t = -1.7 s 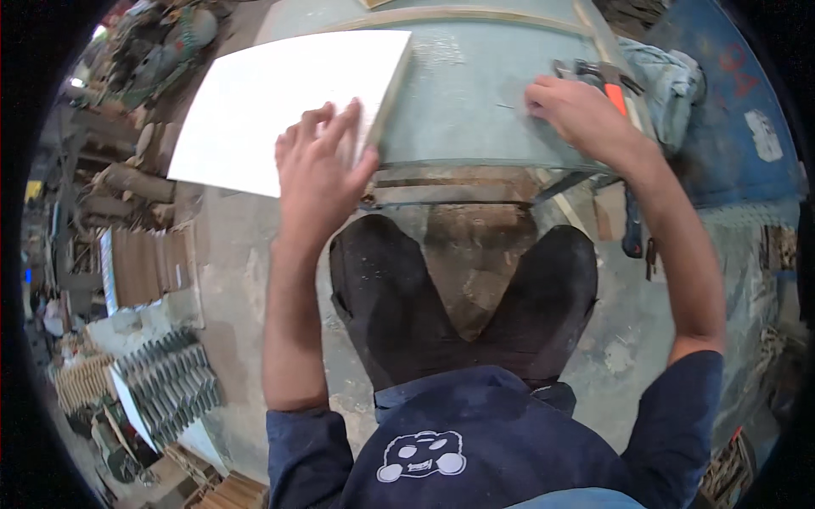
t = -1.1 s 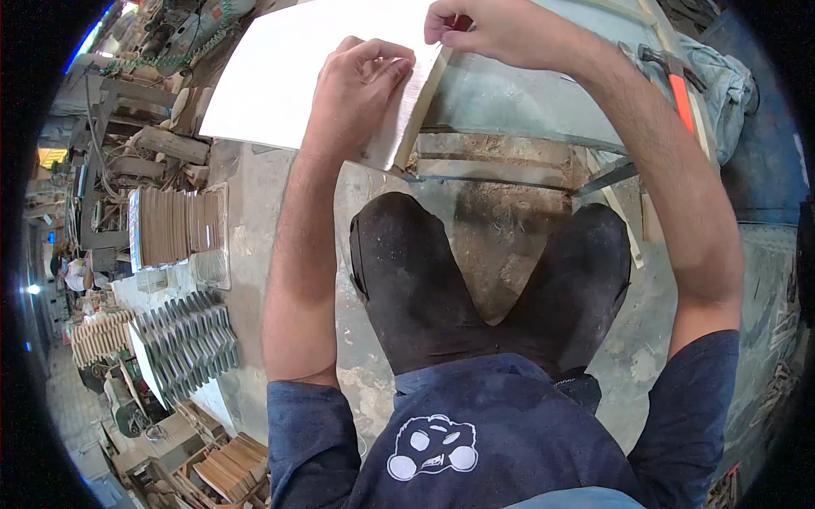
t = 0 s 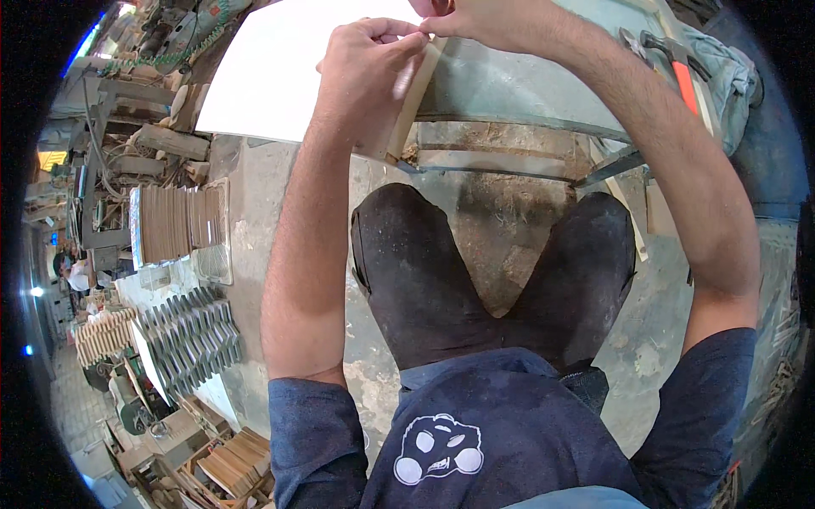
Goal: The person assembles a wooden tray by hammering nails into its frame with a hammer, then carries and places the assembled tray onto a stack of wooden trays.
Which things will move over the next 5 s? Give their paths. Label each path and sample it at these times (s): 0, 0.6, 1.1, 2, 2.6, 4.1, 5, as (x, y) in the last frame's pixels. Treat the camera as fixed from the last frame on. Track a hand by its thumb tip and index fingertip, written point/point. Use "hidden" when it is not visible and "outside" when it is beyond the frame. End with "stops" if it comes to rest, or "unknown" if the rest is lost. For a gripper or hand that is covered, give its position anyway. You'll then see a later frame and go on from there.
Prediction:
claw hammer with orange and black handle: (689, 95) (689, 95) (689, 95) (689, 95) (689, 95) (693, 125) (566, 4)
small metal nail: (425, 32) (427, 28) (422, 27) (425, 32) outside (446, 1) (456, 1)
left hand: (425, 41)/(413, 39) (427, 37)/(414, 37) (418, 35)/(409, 26) (416, 37)/(418, 28) outside (445, 3)/outside (448, 6)/outside
right hand: (434, 18)/(439, 4) (435, 15)/(445, 6) outside (509, 26)/(511, 30) (506, 27)/(508, 30) (688, 166)/(706, 136) (614, 67)/outside

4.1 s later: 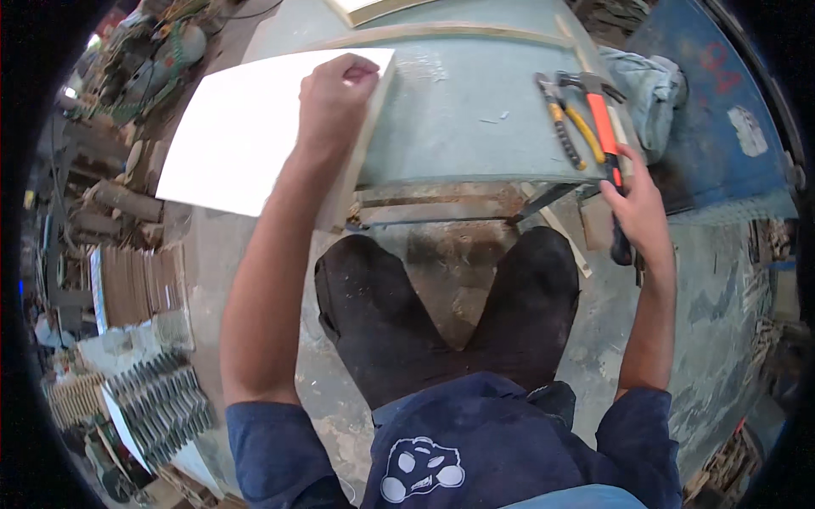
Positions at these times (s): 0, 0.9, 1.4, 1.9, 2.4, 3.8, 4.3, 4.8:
claw hammer with orange and black handle: (610, 146) (466, 69) (460, 73) (459, 79) (469, 70) (445, 89) (460, 72) (446, 83)
left hand: (376, 75)/(370, 69) (379, 77)/(374, 70) (372, 74)/(357, 52) (372, 75)/(353, 51) (383, 102)/(365, 74) (385, 110)/(365, 69) (379, 109)/(353, 69) (382, 109)/(362, 68)
right hand: (606, 186)/(622, 154) (521, 122)/(491, 64) (529, 112)/(484, 66) (521, 104)/(474, 58) (529, 110)/(485, 58) (510, 123)/(468, 76) (512, 120)/(477, 64) (508, 118)/(464, 71)

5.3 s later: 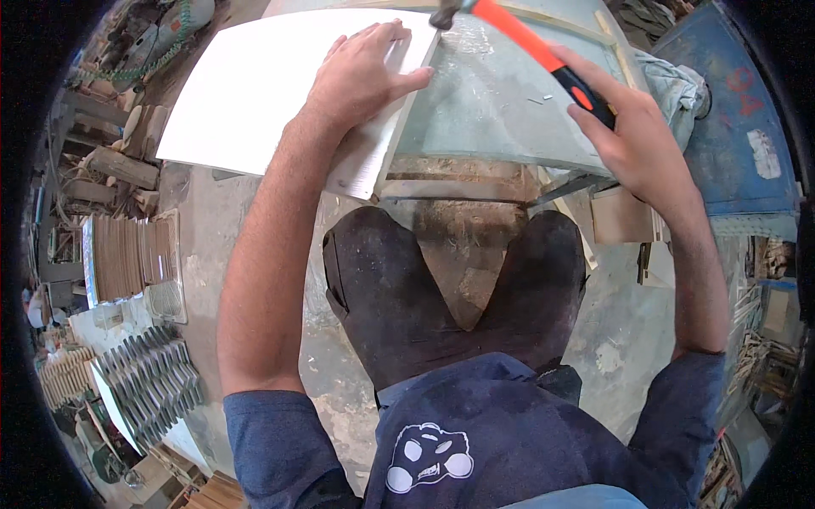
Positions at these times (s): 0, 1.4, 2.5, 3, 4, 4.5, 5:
claw hammer with orange and black handle: (548, 59) (637, 100) (635, 113) stops
left hand: (424, 70)/(400, 31) (580, 155)/(575, 144) (396, 115)/(403, 98) (397, 119)/(405, 105) (402, 123)/(407, 116) stops
right hand: (588, 111)/(565, 53) (615, 120)/(614, 107) (430, 137)/(430, 78) (436, 123)/(443, 71) stops

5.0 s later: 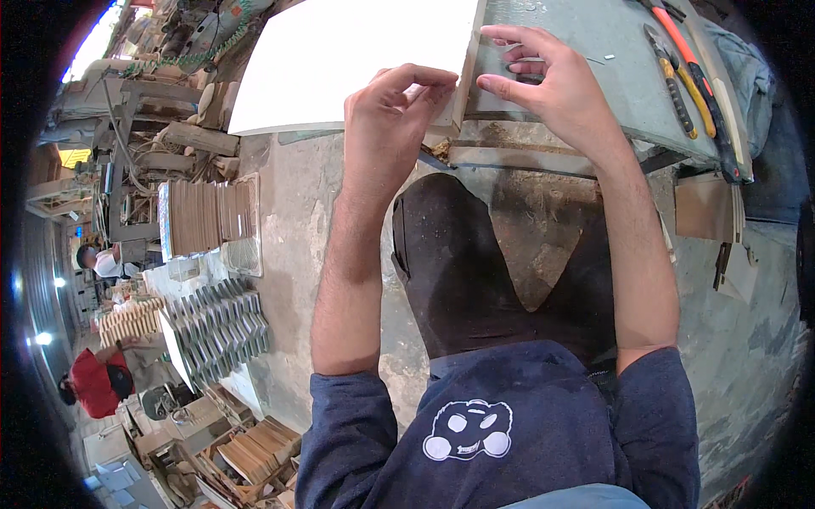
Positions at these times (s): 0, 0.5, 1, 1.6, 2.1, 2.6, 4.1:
claw hammer with orange and black handle: (694, 70) (694, 70) (693, 64) (656, 35) (581, 72) (587, 53) (618, 36)
left hand: (444, 86)/(453, 79) (445, 89)/(453, 82) (449, 87)/(455, 79) (455, 86)/(429, 53) (458, 83)/(430, 54) (452, 84)/(427, 59) (452, 85)/(455, 73)
right hand: (483, 84)/(488, 34) (690, 19)/outside (693, 67)/(704, 69) (694, 95)/(674, 37) (650, 127)/(596, 66) (658, 119)/(604, 61) (683, 108)/(643, 29)

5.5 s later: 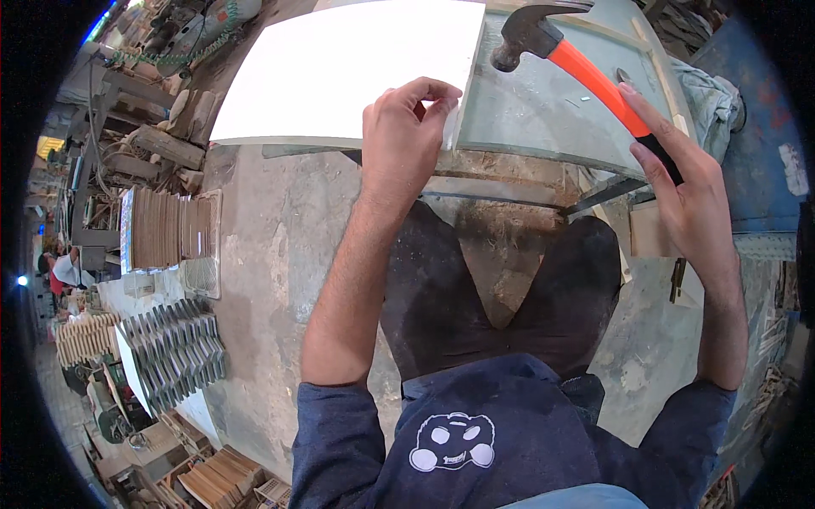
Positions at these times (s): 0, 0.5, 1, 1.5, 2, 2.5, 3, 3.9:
claw hammer with orange and black handle: (609, 92) (603, 96) (583, 78) (567, 77) (596, 78) (573, 74) (592, 81) (582, 77)
left hand: (443, 101)/(450, 97) (465, 106)/(468, 102) (464, 100)/(449, 75) (461, 100)/(439, 66) (462, 99)/(443, 71) (454, 100)/(435, 70) (455, 110)/(431, 85) (451, 165)/(438, 104)
right hand: (642, 150)/(625, 91) (645, 138)/(624, 91) (631, 121)/(602, 75) (624, 129)/(578, 70) (640, 124)/(615, 73) (633, 118)/(601, 67) (632, 131)/(604, 77) (616, 135)/(586, 73)

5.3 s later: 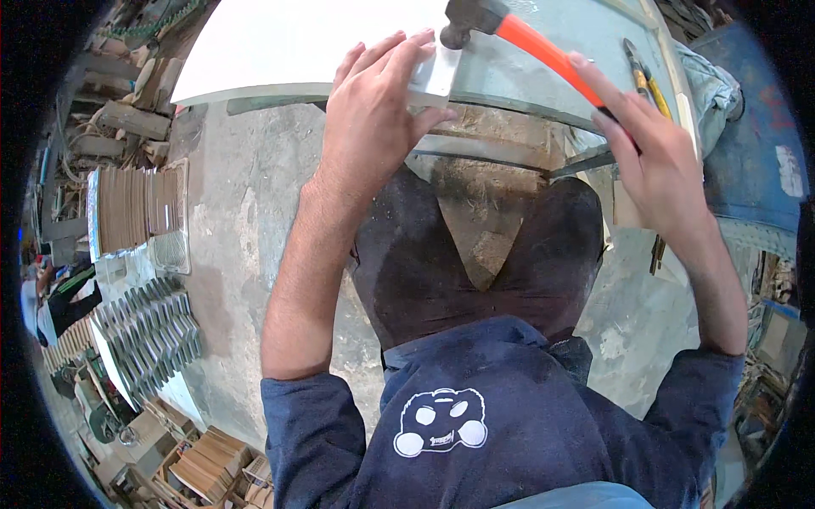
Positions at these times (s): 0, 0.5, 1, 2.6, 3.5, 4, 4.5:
wooden tray with white plywood base: (325, 38) (325, 38) (325, 38) (130, 253) hidden hidden outside
claw hammer with orange and black handle: (563, 64) (571, 70) (643, 47) (657, 36) (670, 58) stops
left hand: (445, 113)/(426, 51) (447, 112)/(432, 44) (409, 105)/(421, 51) (44, 309)/(41, 299) unknown
right hand: (623, 111)/(600, 56) (624, 107)/(590, 49) (638, 65)/(631, 32) (654, 88)/(653, 64) unknown

